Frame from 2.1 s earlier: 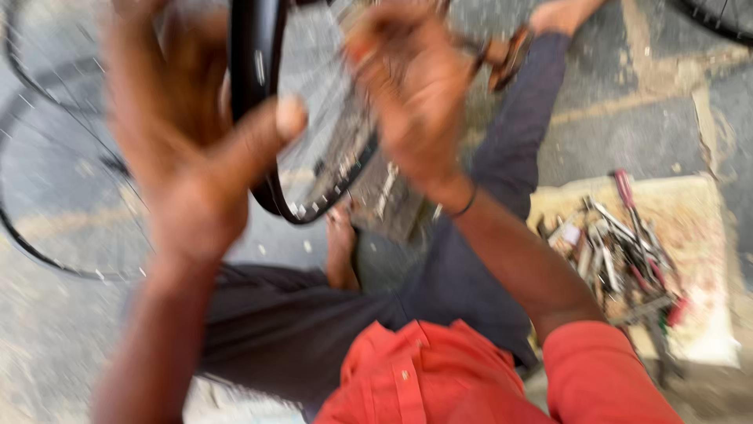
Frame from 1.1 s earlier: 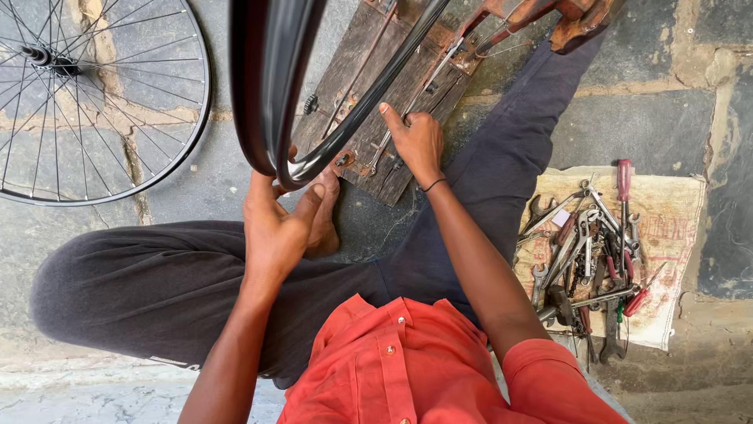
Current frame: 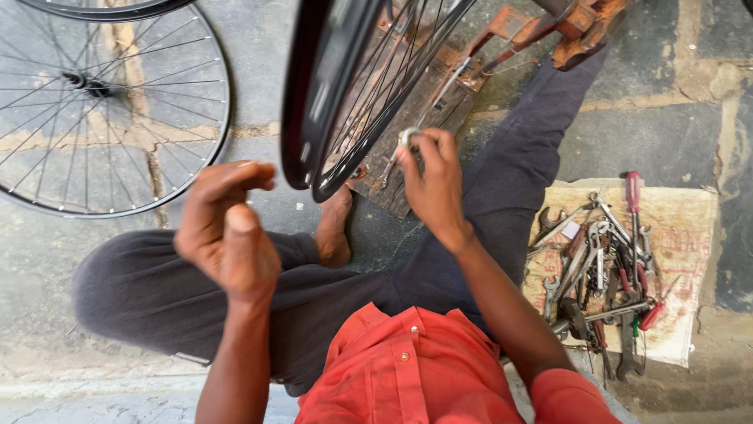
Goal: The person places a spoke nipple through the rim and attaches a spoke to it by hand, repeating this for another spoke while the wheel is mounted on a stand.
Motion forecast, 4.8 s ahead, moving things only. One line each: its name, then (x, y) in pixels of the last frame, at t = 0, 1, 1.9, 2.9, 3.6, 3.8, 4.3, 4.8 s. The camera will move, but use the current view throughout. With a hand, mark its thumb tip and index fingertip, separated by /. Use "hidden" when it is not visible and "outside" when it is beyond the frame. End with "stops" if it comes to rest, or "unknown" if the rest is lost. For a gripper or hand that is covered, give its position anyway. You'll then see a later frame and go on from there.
black spoked bicycle wheel: (359, 77) outside outside (405, 47) (386, 71) (409, 46) (458, 24) (471, 14)
round metal spoke wrench: (408, 140) hidden (421, 41) outside (364, 49) (434, 91) (377, 94) (360, 113)
left hand: (240, 218)/(246, 177) (388, 117)/(350, 49) (237, 277)/(231, 261) (266, 265)/(234, 241) (304, 240)/(255, 209) (286, 233)/(207, 184) (366, 161)/(296, 66) (360, 172)/(328, 119)
right hand: (399, 153)/(413, 145) (369, 63)/(381, 15) (394, 64)/(426, 19) (370, 19)/outside (351, 87)/(369, 34) (415, 132)/(447, 90) (371, 126)/(387, 38) (344, 122)/(379, 94)

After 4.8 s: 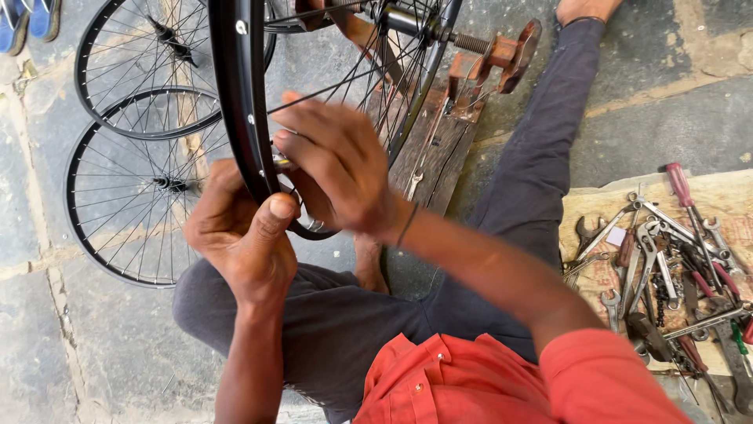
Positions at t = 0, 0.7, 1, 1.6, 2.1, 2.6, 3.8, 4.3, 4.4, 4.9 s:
black spoked bicycle wheel: (335, 77) (334, 85) (329, 91) (333, 105) (340, 77) (332, 84) (335, 86) (342, 84) (335, 84) (316, 96)
round metal spoke wrench: (282, 159) (299, 140) (306, 133) (323, 192) (290, 148) (285, 150) (292, 153) (299, 152) (293, 159) (320, 71)
left hand: (285, 198)/(268, 168) (296, 202)/(260, 180) (294, 207)/(258, 168) (299, 238)/(226, 169) (291, 196)/(258, 160) (288, 200)/(266, 153) (291, 206)/(257, 154) (299, 208)/(269, 159) (296, 211)/(261, 154) (272, 224)/(236, 129)
right hand: (278, 168)/(285, 143) (292, 164)/(273, 136) (303, 141)/(303, 113) (318, 212)/(339, 169) (300, 175)/(267, 119) (289, 176)/(297, 153) (301, 177)/(276, 125) (291, 165)/(290, 135) (284, 152)/(293, 136) (327, 121)/(332, 80)

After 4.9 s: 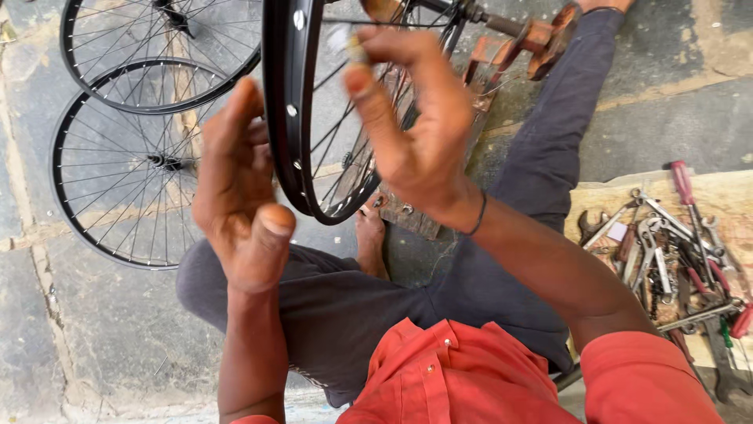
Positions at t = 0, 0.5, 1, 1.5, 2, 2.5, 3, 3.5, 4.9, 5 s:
black spoked bicycle wheel: (347, 77) (364, 70) (363, 66) (364, 73) (361, 77) (362, 72) (360, 58) (350, 117) (355, 131) (335, 133)
round metal spoke wrench: (351, 49) (316, 137) (309, 151) (324, 147) (312, 159) (319, 143) (315, 143) (430, 44) hidden hidden
left hand: (295, 213)/(255, 109) (317, 197)/(278, 142) (318, 198)/(280, 139) (329, 201)/(299, 147) (319, 204)/(275, 157) (319, 209)/(278, 148) (320, 196)/(301, 158) (308, 155)/(228, 55) (352, 217)/(340, 205) (324, 222)/(302, 216)
right hand: (354, 105)/(363, 60) (325, 164)/(304, 106) (299, 136)/(305, 120) (334, 144)/(319, 108) (315, 146)/(303, 129) (321, 175)/(298, 123) (318, 169)/(311, 123) (421, 93)/(428, 57) (405, 172)/(434, 195) (405, 169)/(436, 192)

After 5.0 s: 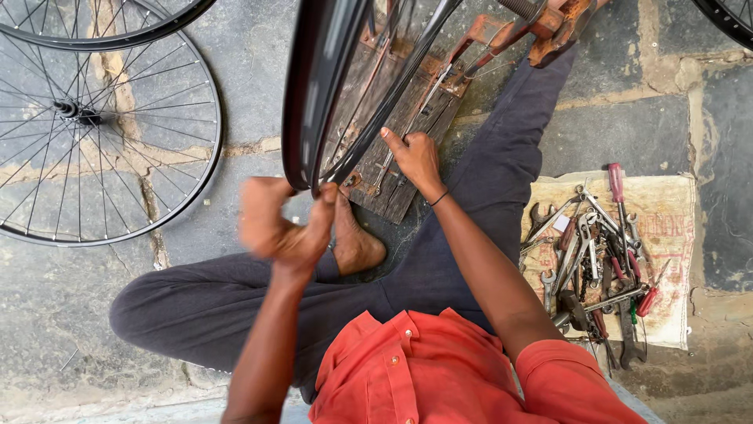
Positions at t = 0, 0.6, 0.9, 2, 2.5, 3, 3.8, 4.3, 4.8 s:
black spoked bicycle wheel: (353, 77) (361, 79) (342, 80) (406, 20) (358, 21) (361, 59) (244, 63) (275, 64) (273, 59)
round metal spoke wrench: hidden hidden hidden (342, 119) (322, 130) (349, 143) (335, 178) stops
left hand: (330, 180)/(304, 171) (338, 161)/(318, 148) (354, 173)/(340, 156) (251, 96)/(295, 89) (315, 105)/(327, 100) (343, 137)/(355, 129) (356, 190)/(324, 182) (352, 185)/(325, 188) (338, 164)/(343, 179)
right hand: (382, 132)/(410, 159) (382, 132)/(407, 159) (383, 133)/(409, 157) (343, 156)/(322, 105) (496, 51)/(554, 19) unknown

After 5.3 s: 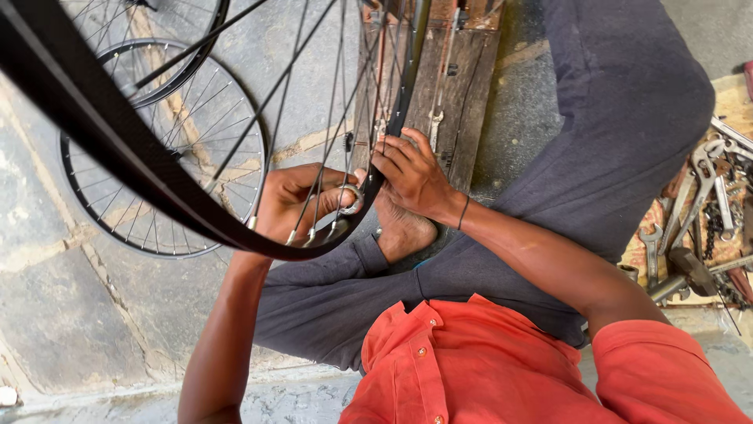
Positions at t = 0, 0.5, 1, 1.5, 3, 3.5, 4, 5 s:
black spoked bicycle wheel: (259, 94) (260, 95) (260, 97) (256, 105) (276, 86) (272, 85) (274, 81) (266, 89)
round metal spoke wrench: (349, 199) (348, 187) (344, 194) (348, 195) (348, 181) (351, 167) (355, 160) (351, 188)
left hand: (348, 197)/(350, 184) (342, 181)/(349, 174) (332, 194)/(361, 180) (346, 208)/(360, 191) (347, 171)/(340, 175) (359, 163)/(342, 164) (363, 158)/(342, 162) (335, 176)/(367, 181)

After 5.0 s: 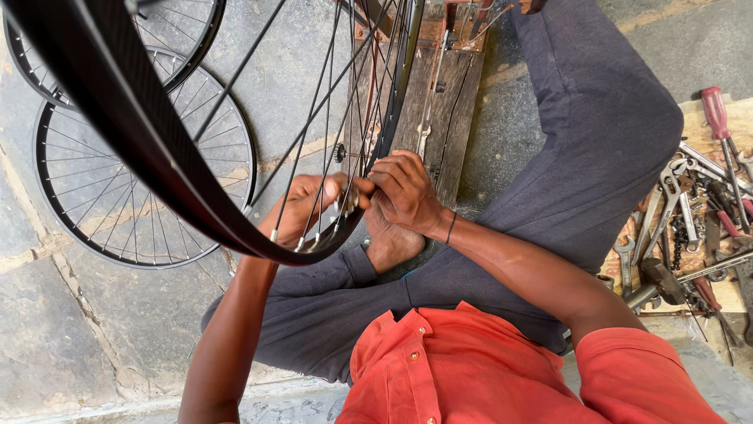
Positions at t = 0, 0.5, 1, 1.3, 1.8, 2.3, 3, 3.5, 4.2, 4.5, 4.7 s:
black spoked bicycle wheel: (265, 94) (262, 99) (291, 78) (295, 67) (295, 60) (292, 51) (298, 44) (298, 45) (300, 41) (289, 34) (283, 25)
round metal spoke wrench: (348, 198) (339, 206) (347, 189) (330, 199) (297, 191) (278, 194) (329, 129) (269, 173) (270, 160) (259, 147) (263, 163)
left hand: (334, 185)/(364, 191) (323, 205)/(350, 203) (359, 187)/(335, 192) (317, 174)/(321, 175) (267, 241)/(268, 220) (243, 233)/(234, 202) (238, 244)/(208, 217) (231, 219)/(225, 207) (224, 207)/(248, 185) (228, 213)/(219, 175) (228, 214)/(215, 172)
right hand: (370, 187)/(371, 176) (364, 199)/(366, 185) (371, 187)/(371, 170) (346, 215)/(336, 193) (310, 224)/(304, 182) (296, 235)/(275, 164) (315, 175)/(331, 117) (265, 208)/(263, 143) (269, 199)/(246, 133) (272, 159)/(270, 136) (283, 203)/(270, 141)

